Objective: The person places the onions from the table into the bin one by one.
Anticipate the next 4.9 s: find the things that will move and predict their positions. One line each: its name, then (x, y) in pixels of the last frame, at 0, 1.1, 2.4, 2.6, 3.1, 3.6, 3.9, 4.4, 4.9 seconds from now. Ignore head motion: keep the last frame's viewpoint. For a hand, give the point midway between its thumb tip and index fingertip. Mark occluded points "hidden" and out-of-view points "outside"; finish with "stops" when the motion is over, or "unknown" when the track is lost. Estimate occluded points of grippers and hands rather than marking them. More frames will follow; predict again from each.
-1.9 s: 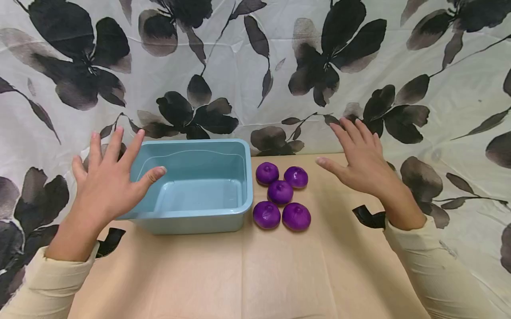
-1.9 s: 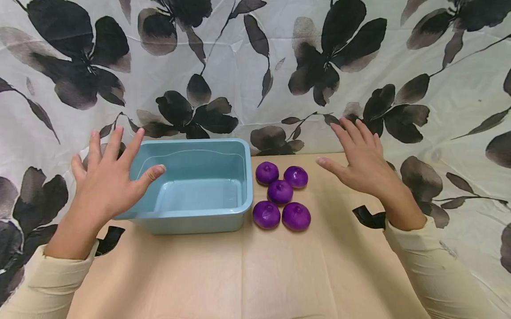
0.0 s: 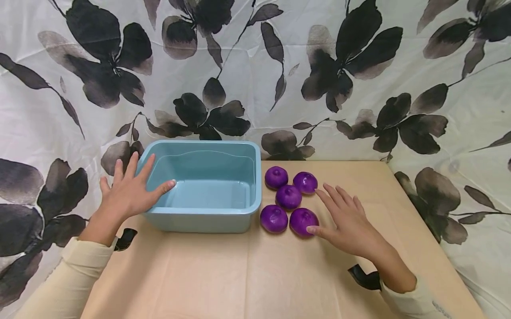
purple onion: (303, 222) (303, 222) (304, 220) (303, 218) (296, 211) (289, 202) (283, 197) (266, 187) (250, 180)
left hand: (167, 167) (141, 165) stops
right hand: (318, 209) (309, 222) (306, 221) (304, 219) (297, 213) (289, 207) (283, 201) (266, 191) (251, 184)

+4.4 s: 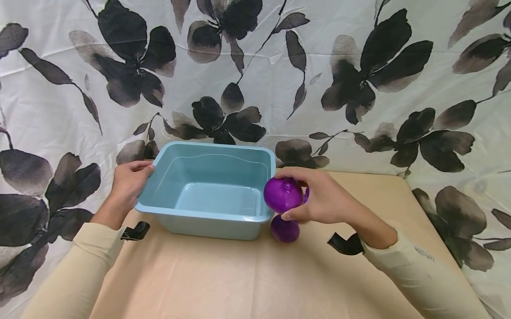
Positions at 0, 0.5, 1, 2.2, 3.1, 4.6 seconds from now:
purple onion: (283, 195) (267, 187) (248, 180) (211, 166) (194, 177) (200, 189)
right hand: (283, 199) (268, 191) (249, 184) (213, 170) (197, 181) (199, 186)

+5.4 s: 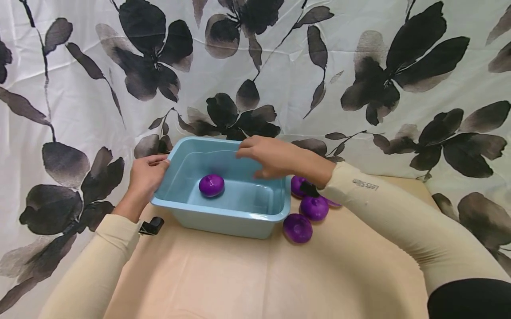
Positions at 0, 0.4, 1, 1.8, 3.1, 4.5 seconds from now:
purple onion: (298, 229) (298, 229) (298, 229) (291, 233) (308, 228) (258, 179)
right hand: (250, 170) (295, 179) (309, 225) (294, 232) (310, 233) (261, 188)

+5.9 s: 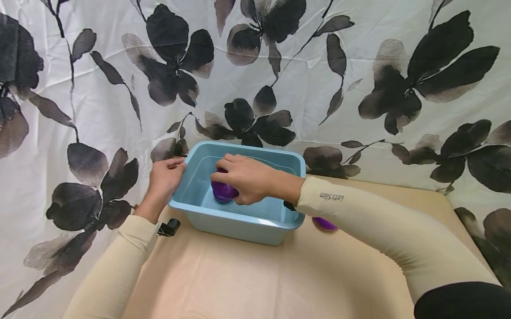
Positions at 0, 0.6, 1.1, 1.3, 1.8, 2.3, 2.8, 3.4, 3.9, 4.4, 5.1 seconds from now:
purple onion: (226, 186) (217, 193) (210, 201) (208, 202) (212, 205) (216, 207) stops
right hand: (228, 191) (219, 199) (210, 205) (208, 205) (211, 207) (214, 201) (253, 170) (329, 169) (360, 192) (355, 203) (352, 206)

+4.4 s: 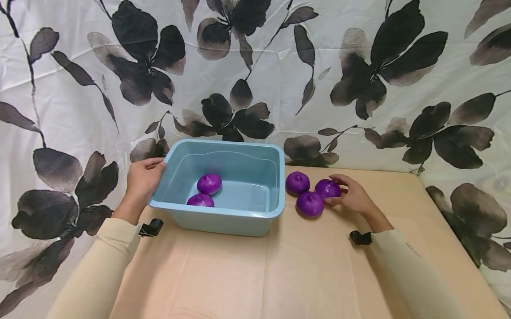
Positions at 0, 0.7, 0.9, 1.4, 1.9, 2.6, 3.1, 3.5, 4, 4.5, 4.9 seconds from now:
purple onion: (327, 191) (328, 191) (328, 191) (329, 186) (329, 179) (321, 174) (313, 172) (302, 169) (288, 164) (269, 164) (255, 165)
right hand: (334, 189) (331, 191) (331, 191) (332, 187) (332, 181) (324, 176) (317, 174) (307, 171) (292, 168) (272, 167) (257, 168)

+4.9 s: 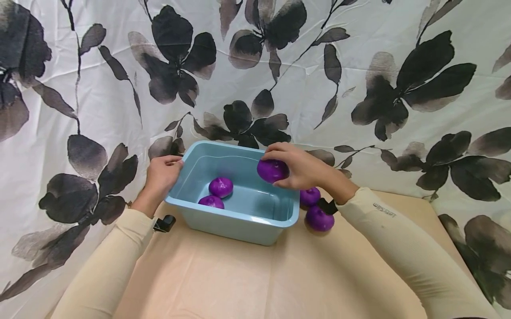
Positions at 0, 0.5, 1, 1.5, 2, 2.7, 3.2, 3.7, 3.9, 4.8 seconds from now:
purple onion: (272, 170) (255, 169) (245, 165) (233, 176) (233, 183) (232, 190) (245, 192) stops
right hand: (274, 174) (257, 172) (245, 168) (236, 177) (237, 184) (235, 192) (245, 167) (314, 173) (325, 193) (316, 220)

